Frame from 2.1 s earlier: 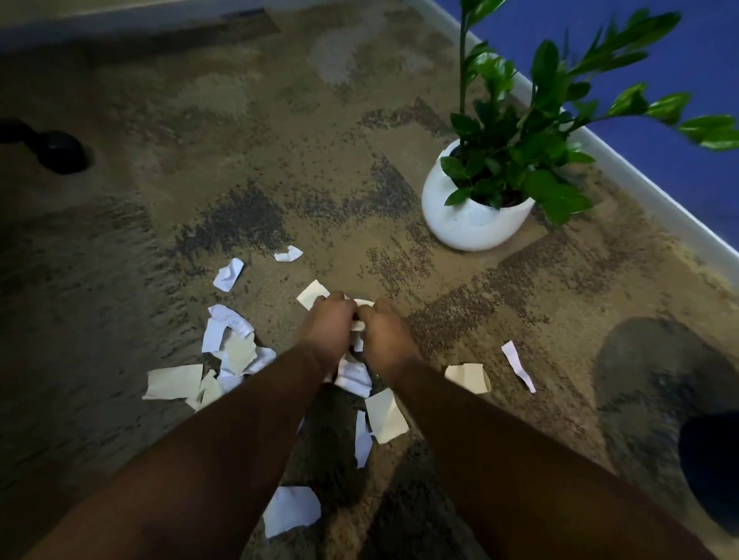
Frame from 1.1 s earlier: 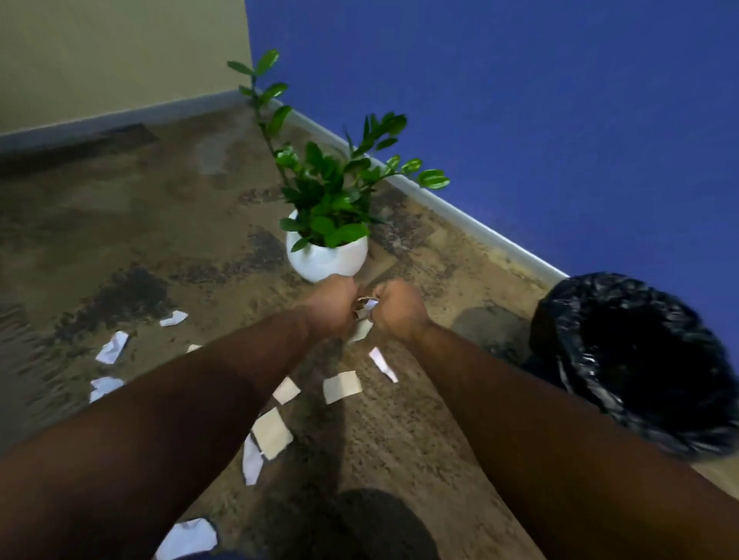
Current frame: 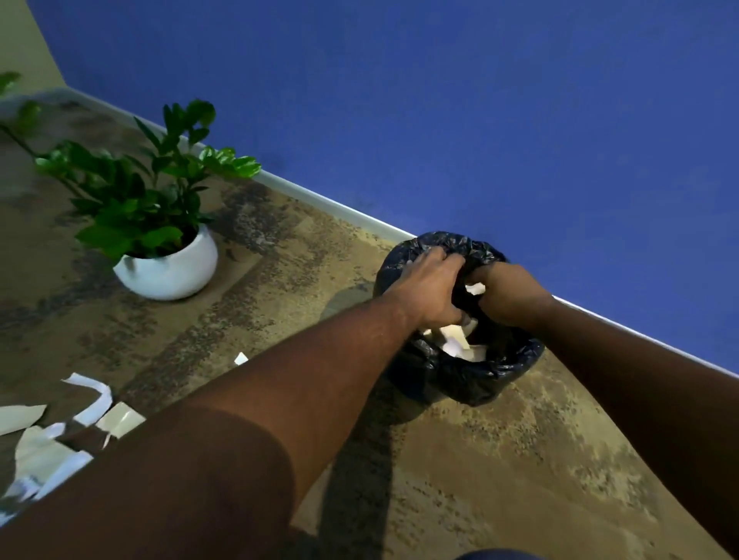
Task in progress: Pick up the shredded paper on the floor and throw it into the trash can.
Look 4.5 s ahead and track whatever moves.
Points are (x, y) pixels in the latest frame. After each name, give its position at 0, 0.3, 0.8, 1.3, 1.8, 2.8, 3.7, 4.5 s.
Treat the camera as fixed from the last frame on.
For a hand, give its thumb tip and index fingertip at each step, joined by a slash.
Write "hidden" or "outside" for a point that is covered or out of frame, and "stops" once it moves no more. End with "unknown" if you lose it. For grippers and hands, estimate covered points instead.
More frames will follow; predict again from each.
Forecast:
bunch of white and cream paper scraps: (112, 468) (112, 468) (112, 468) (94, 463) (99, 467) (143, 393) (418, 259) (458, 337)
left hand: (468, 319)/(461, 262) (379, 298)/(368, 252) (129, 373)/(117, 324) (51, 485)/(33, 399) (79, 482)/(72, 415) (95, 382)/(96, 372) (399, 256)/(389, 248) (457, 308)/(466, 260)
right hand: (479, 297)/(464, 284) (392, 272)/(388, 268) (192, 338)/(197, 306) (79, 509)/(104, 410) (80, 496)/(84, 431) (165, 385)/(154, 381) (441, 241)/(424, 243) (486, 292)/(476, 274)

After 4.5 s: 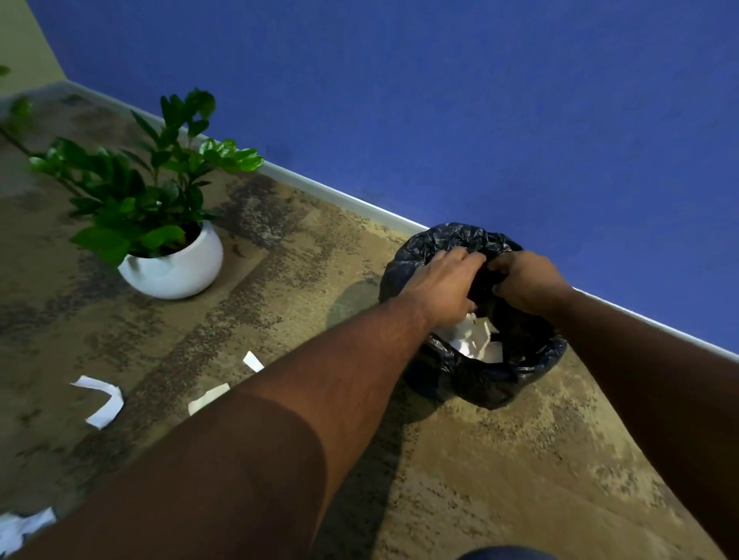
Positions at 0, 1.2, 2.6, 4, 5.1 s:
bunch of white and cream paper scraps: hidden hidden outside (234, 249) (476, 316)
left hand: (472, 306)/(480, 254) (65, 380)/(45, 337) outside (231, 258)/(217, 261) (452, 296)/(460, 240)
right hand: (502, 288)/(490, 268) (98, 347)/(116, 321) outside (249, 261)/(248, 263) (498, 311)/(482, 283)

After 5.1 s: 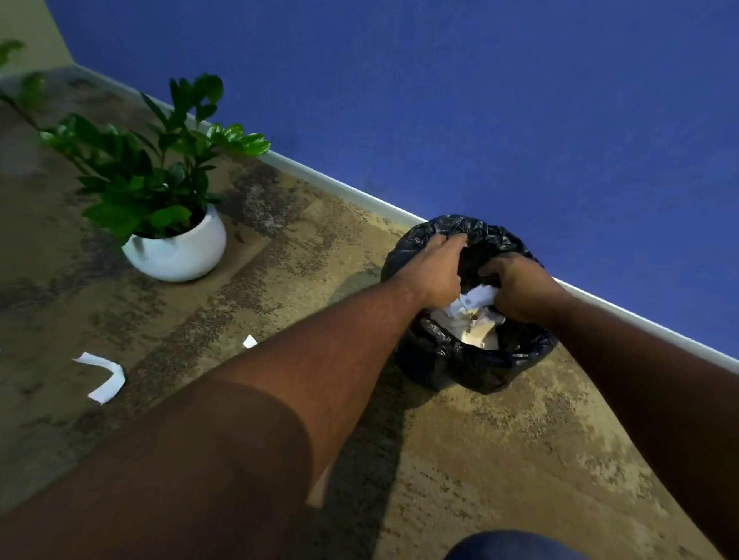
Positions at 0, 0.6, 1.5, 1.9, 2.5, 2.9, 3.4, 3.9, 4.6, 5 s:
cream square paper scrap: hidden hidden (211, 379) (241, 358) hidden hidden hidden hidden hidden hidden
narrow white paper strip: (249, 342) (249, 342) (249, 342) (270, 350) (270, 366) (269, 370) (281, 363) (336, 268) hidden hidden
left hand: (451, 283)/(461, 229) (336, 289)/(333, 254) (272, 375)/(239, 334) (274, 365)/(273, 337) (257, 369)/(272, 355) (261, 377)/(271, 365) (268, 371)/(280, 360) (329, 270)/(339, 280) (487, 279)/(480, 256) (348, 281)/(347, 265)
right hand: (495, 300)/(481, 273) (385, 246)/(380, 236) (348, 365)/(351, 335) (365, 348)/(369, 329) (365, 355)/(364, 338) (371, 361)/(373, 339) (351, 371)/(339, 349) (344, 279)/(338, 262) (491, 283)/(486, 270) (378, 273)/(377, 264)

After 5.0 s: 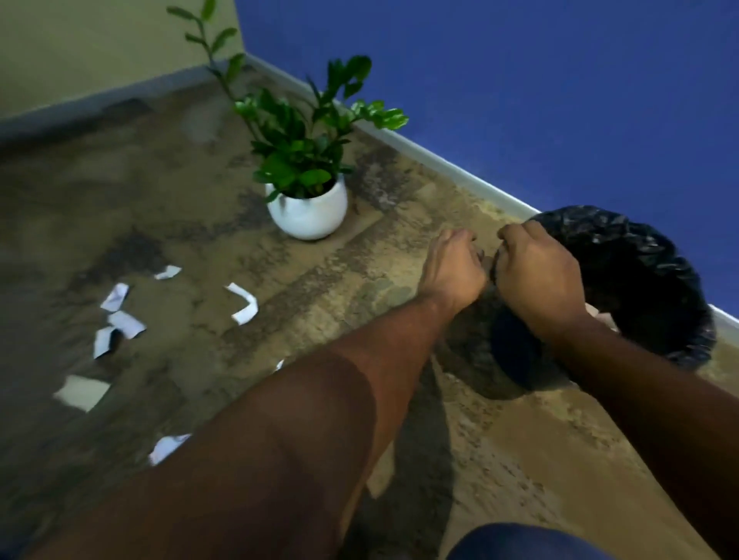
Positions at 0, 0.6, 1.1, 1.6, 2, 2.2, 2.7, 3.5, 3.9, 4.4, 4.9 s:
curved white paper strip: (247, 301) (247, 301) (243, 293) (241, 296) (236, 323) (279, 298) (431, 212) (576, 292) hidden hidden hidden
tiny white paper scrap: (276, 370) (276, 370) (272, 375) (282, 373) (290, 371) (312, 346) (427, 236) hidden hidden hidden hidden
left hand: (466, 253)/(466, 240) (236, 325)/(238, 310) (246, 321)/(249, 299) (255, 315)/(262, 301) (253, 326)/(264, 324) (270, 314)/(283, 311) (420, 222)/(420, 223) (568, 270)/(571, 272) (437, 241)/(434, 232) (223, 287)/(208, 272) (143, 347)/(83, 338)
right hand: (500, 249)/(499, 241) (290, 324)/(288, 315) (288, 380)/(254, 360) (283, 378)/(260, 362) (298, 371)/(281, 363) (322, 342)/(309, 343) (441, 244)/(425, 237) (624, 281)/(622, 265) (473, 235)/(474, 222) (259, 275)/(260, 260) (160, 322)/(165, 281)

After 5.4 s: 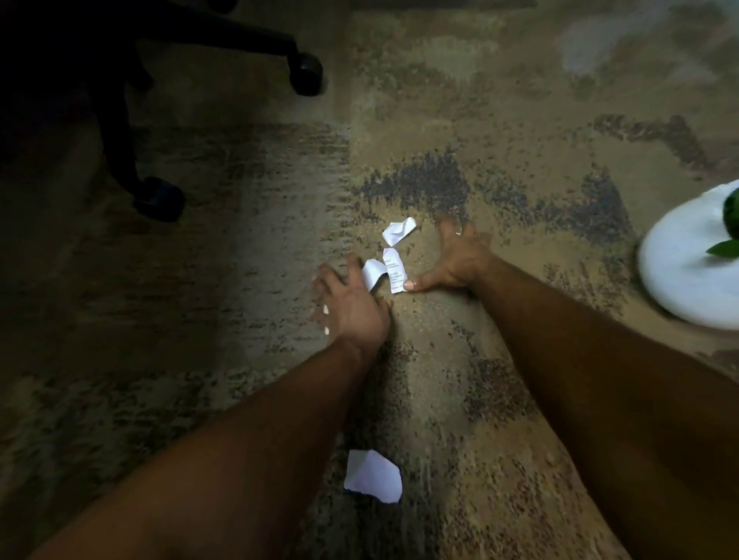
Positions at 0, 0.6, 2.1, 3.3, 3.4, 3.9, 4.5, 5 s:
bent white paper scrap: (386, 270) (380, 280) outside outside hidden hidden hidden hidden
crumpled white paper scrap: (398, 231) (397, 272) outside hidden hidden hidden hidden hidden
small white paper scrap: (458, 233) (458, 233) (458, 233) (458, 233) (458, 233) (458, 233) (458, 233) (428, 250)
large white paper scrap: (373, 476) (373, 476) (373, 476) (373, 476) (373, 476) (373, 476) (379, 492) (380, 446)
left hand: (385, 300)/(353, 258) (372, 298)/(378, 279) outside unknown
right hand: (401, 291)/(441, 212) (402, 279)/(401, 273) outside unknown

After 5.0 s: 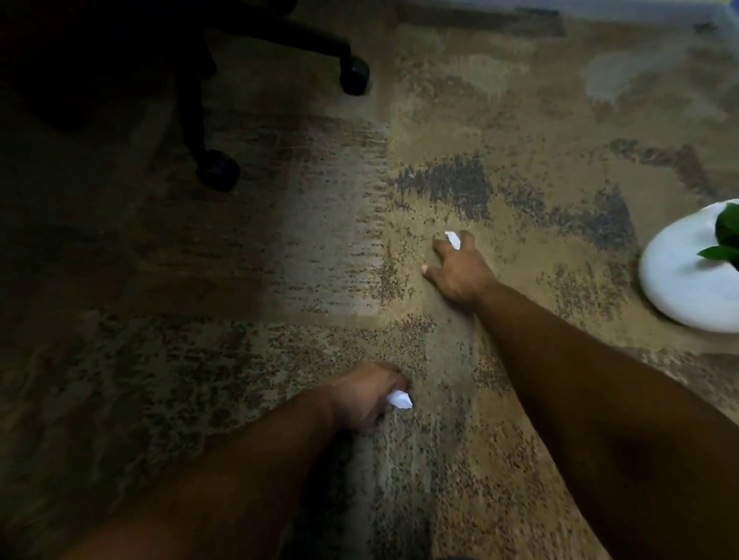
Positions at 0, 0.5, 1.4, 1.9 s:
small white paper scrap: (453, 239) (456, 297) hidden hidden
large white paper scrap: (398, 400) (408, 365) outside outside
left hand: (400, 400)/(398, 398) (392, 365)/(413, 379) outside outside
right hand: (424, 264)/(439, 237) (472, 296)/(465, 294) outside unknown

